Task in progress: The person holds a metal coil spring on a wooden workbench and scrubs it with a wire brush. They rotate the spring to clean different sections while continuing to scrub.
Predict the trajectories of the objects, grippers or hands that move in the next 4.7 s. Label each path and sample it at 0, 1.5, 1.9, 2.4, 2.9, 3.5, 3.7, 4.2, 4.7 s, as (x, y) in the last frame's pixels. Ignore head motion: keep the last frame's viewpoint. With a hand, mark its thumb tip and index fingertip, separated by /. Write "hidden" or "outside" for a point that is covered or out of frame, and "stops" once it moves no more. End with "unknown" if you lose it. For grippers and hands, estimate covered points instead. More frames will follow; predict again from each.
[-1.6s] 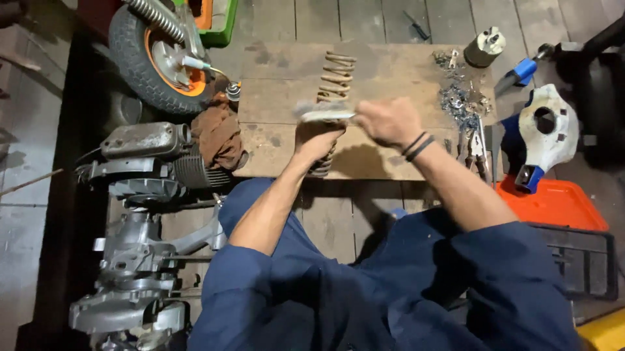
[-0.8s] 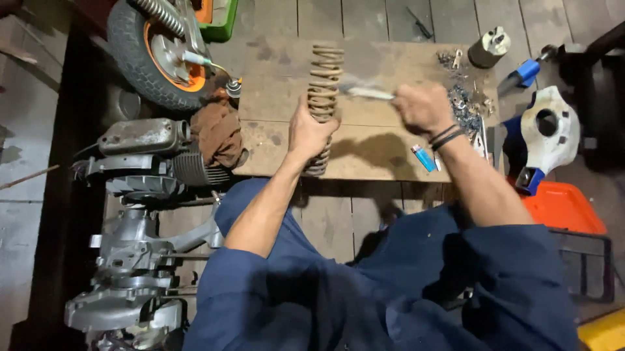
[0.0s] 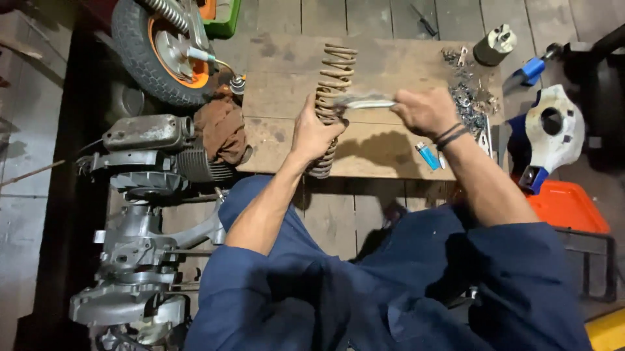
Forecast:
rusty metal coil spring: (330, 110) (331, 114) (333, 116) (330, 114) (329, 113) (316, 104) stops
wire brush with white and red handle: (381, 102) (366, 111) (352, 119) (359, 111) (361, 101) (427, 50) (420, 52) (410, 86) (432, 71)
left hand: (348, 123)/(328, 99) (350, 126)/(335, 108) (353, 124)/(338, 108) (346, 130)/(333, 110) (343, 127)/(330, 106) (334, 114)/(318, 96) (336, 114)/(319, 96) stops
right hand: (391, 107)/(399, 106) (379, 114)/(387, 111) (366, 118)/(371, 112) (378, 113)/(384, 115) (382, 108)/(387, 108) (421, 80)/(422, 81) (421, 78)/(417, 78) (397, 106)/(402, 100) (401, 84)/(404, 86)

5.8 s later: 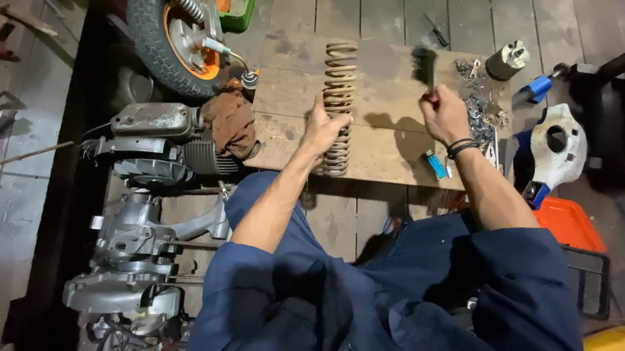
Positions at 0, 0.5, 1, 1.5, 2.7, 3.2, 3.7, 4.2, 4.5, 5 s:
wire brush with white and red handle: (429, 76) (410, 79) (366, 113) (356, 112) (404, 97) (404, 100) (411, 92) (401, 94) (369, 104) (372, 103)
left hand: (355, 121)/(340, 99) (367, 120)/(346, 98) (361, 121)/(335, 89) (355, 123)/(331, 89) (355, 122)/(332, 88) (352, 121)/(330, 89) (350, 118)/(325, 87) (353, 122)/(335, 94) (354, 121)/(338, 99) (353, 126)/(336, 106)
right hand: (425, 101)/(433, 99) (418, 88)/(421, 97) (371, 116)/(394, 112) (370, 119)/(390, 118) (408, 103)/(430, 108) (410, 101)/(430, 108) (414, 100)/(429, 104) (403, 101)/(419, 104) (376, 107)/(395, 109) (380, 107)/(401, 109)

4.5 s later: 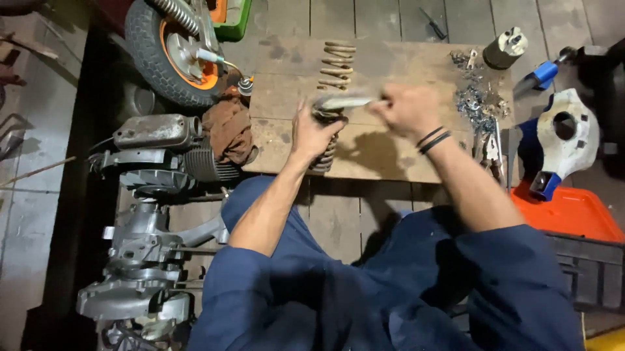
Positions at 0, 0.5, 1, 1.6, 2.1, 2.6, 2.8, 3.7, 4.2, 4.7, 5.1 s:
wire brush with white and red handle: (362, 101) (365, 100) (370, 100) (401, 89) (401, 85) (386, 89) (344, 106) (343, 105) (357, 106) (419, 78) (417, 76)
left hand: (345, 120)/(328, 98) (345, 124)/(328, 105) (348, 120)/(332, 100) (346, 120)/(326, 94) (350, 124)/(332, 101) (347, 122)/(328, 101) (347, 121)/(339, 113) (349, 120)/(346, 111) (357, 116)/(346, 112) (347, 114)/(335, 96) (351, 110)/(338, 100)
right hand: (368, 104)/(389, 104) (373, 103)/(395, 104) (380, 102)/(401, 105) (405, 94)/(422, 95) (404, 93)/(422, 99) (387, 98)/(406, 99) (357, 109)/(379, 106) (355, 107)/(381, 102) (367, 108)/(391, 103) (426, 91)/(444, 100) (429, 85)/(446, 98)

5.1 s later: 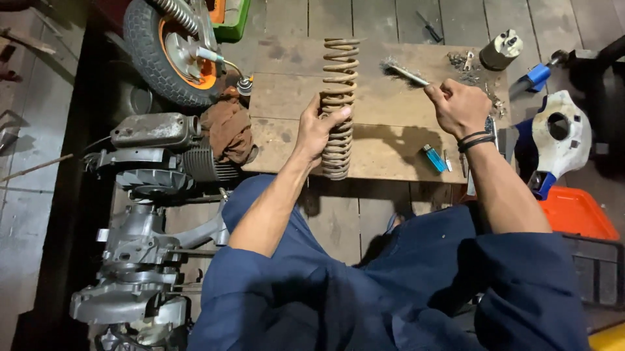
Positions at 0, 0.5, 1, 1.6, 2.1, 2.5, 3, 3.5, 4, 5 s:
rusty metal coil spring: (338, 108) (337, 108) (342, 110) (340, 113) (334, 108) (338, 112) (318, 101) (327, 103) (325, 111) (325, 108)
wire brush with white and red handle: (416, 79) (418, 80) (426, 64) (367, 102) (383, 98) (350, 109) (383, 88) (388, 89) (385, 92) (390, 94)
left hand: (355, 110)/(341, 100) (352, 110)/(337, 98) (353, 110)/(347, 102) (358, 123)/(341, 114) (350, 123)/(327, 100) (357, 121)/(345, 114) (335, 112)/(309, 91) (348, 113)/(319, 87) (343, 122)/(320, 97) (347, 120)/(323, 97)
right hand: (428, 88)/(444, 100) (429, 88)/(445, 100) (438, 71)/(430, 95) (383, 106)/(397, 110) (392, 101)/(413, 104) (368, 109)/(389, 109) (395, 92)/(415, 102) (396, 93)/(420, 97) (392, 94)/(414, 93) (394, 99)/(413, 96)

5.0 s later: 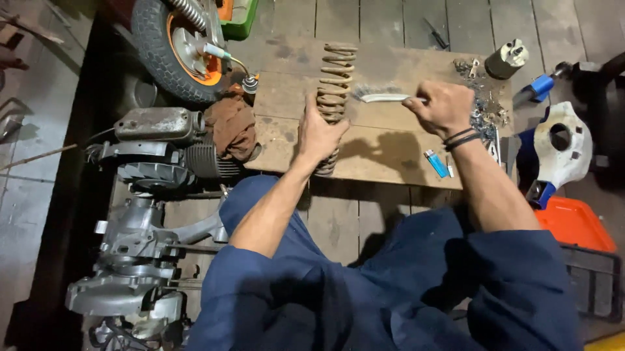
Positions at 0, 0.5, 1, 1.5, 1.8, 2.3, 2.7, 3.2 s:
wire brush with white and red handle: (395, 98) (403, 91) (398, 89) (407, 99) (358, 110) (359, 108) (347, 108) (344, 103)
left hand: (352, 122)/(329, 98) (351, 124)/(329, 102) (351, 125)/(330, 101) (356, 124)/(331, 95) (354, 129)/(343, 112) (352, 135)/(334, 112) (349, 138)/(338, 126) (345, 130)/(323, 98)
right hand: (399, 102)/(419, 101) (406, 97)/(423, 100) (403, 97)/(418, 98) (415, 98)/(433, 104) (370, 113)/(391, 112) (372, 109)/(390, 110) (363, 112)/(385, 109) (360, 108)/(381, 107)

